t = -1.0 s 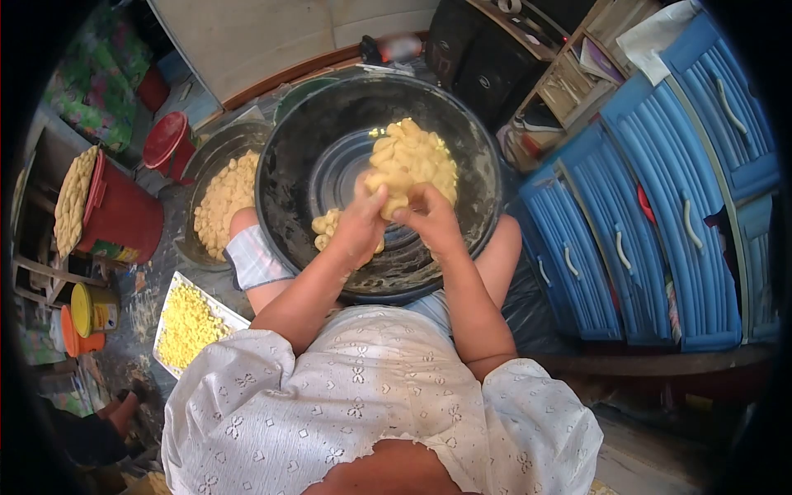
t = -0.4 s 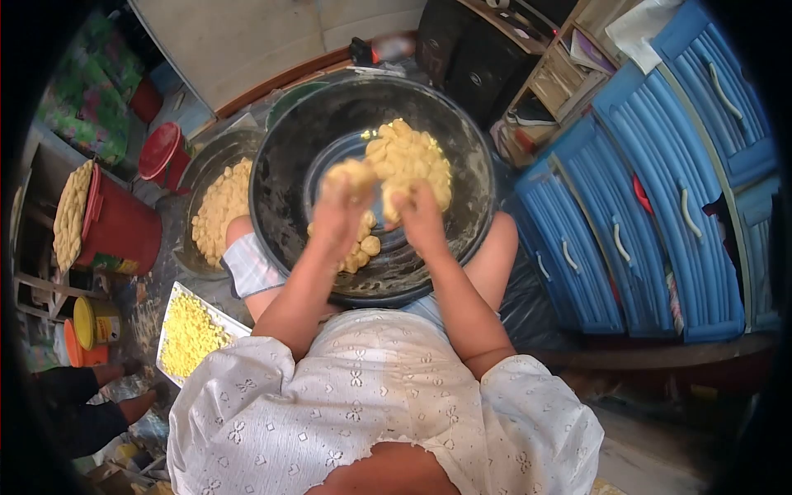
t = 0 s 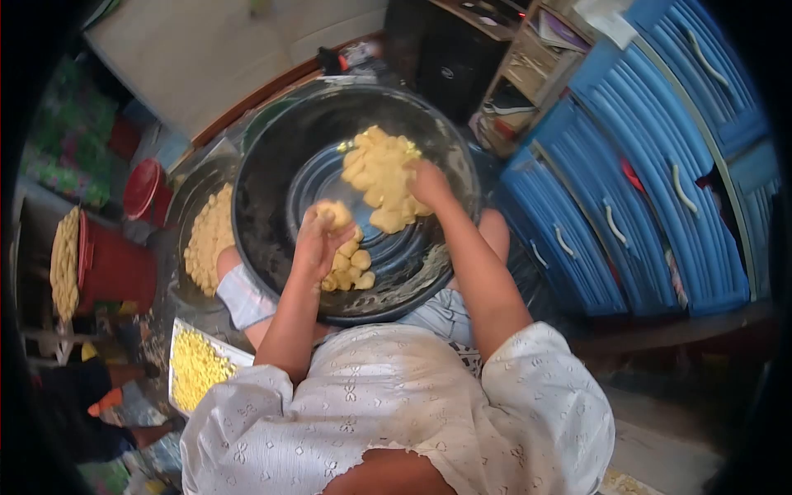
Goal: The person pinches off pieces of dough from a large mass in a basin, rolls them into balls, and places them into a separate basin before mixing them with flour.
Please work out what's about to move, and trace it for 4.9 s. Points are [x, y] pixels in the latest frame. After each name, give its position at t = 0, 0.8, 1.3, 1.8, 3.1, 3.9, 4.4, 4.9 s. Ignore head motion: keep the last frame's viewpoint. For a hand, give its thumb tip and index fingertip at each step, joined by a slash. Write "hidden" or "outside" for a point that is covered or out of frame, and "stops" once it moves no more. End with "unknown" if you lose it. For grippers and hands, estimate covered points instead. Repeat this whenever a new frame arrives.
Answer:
small piece of yellow dough: [332, 215] [358, 216] [373, 226] [369, 222] [362, 241] [352, 229] [352, 229] hidden
small yellow cheese cube: hidden [397, 187] [397, 221] hidden hidden hidden hidden hidden
left hand: [329, 213]/[333, 205] [347, 199]/[362, 200] [370, 230]/[366, 214] [370, 224]/[375, 205] [357, 229]/[357, 221] [365, 254]/[364, 246] [362, 252]/[363, 244] [391, 233]/[390, 214]
right hand: [411, 180]/[405, 170] [397, 191]/[398, 176] [403, 226]/[405, 214] [376, 249]/[378, 226] [391, 185]/[394, 182] [406, 147]/[404, 141] [420, 150]/[418, 143] [431, 187]/[427, 179]

